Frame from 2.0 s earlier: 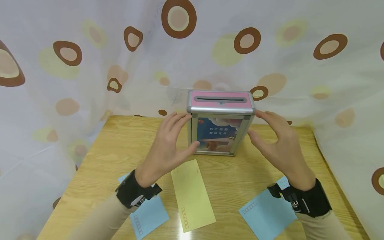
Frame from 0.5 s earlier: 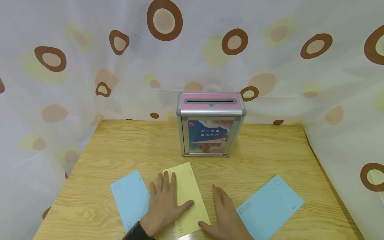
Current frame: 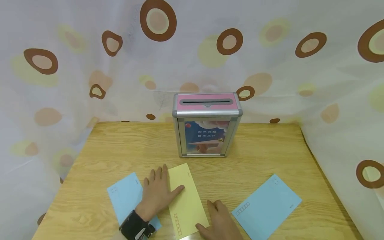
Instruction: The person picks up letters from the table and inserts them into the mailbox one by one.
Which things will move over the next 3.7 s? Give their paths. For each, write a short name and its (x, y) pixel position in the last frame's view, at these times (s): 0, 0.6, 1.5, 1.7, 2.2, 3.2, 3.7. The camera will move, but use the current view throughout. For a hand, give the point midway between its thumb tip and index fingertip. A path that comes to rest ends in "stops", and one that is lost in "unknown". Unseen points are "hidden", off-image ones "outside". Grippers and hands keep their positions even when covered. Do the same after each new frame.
yellow envelope: (187, 199) (187, 200) (190, 193) (195, 188) (204, 178) (205, 182) (208, 157)
left hand: (179, 173) (177, 175) (179, 166) (187, 174) (200, 191) (195, 194) (193, 173)
right hand: (207, 209) (207, 211) (211, 204) (212, 201) (218, 193) (231, 159) (239, 136)

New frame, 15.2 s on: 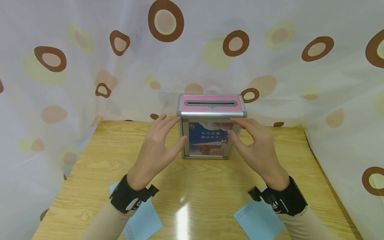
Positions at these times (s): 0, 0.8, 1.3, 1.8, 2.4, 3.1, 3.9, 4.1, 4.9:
light blue envelope: (140, 213) (140, 213) (140, 213) (138, 207) (156, 213) (188, 214) (200, 217) (202, 212) (212, 188)

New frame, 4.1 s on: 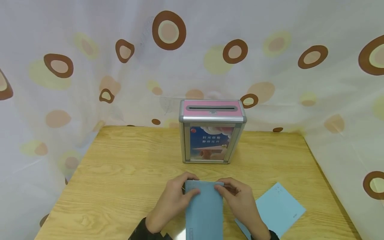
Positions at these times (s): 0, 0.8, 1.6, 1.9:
light blue envelope: (204, 213) (214, 190) (212, 173) (212, 156)
left hand: (203, 183) (204, 199) (201, 183) (199, 173)
right hand: (219, 183) (235, 168) (237, 153) (240, 141)

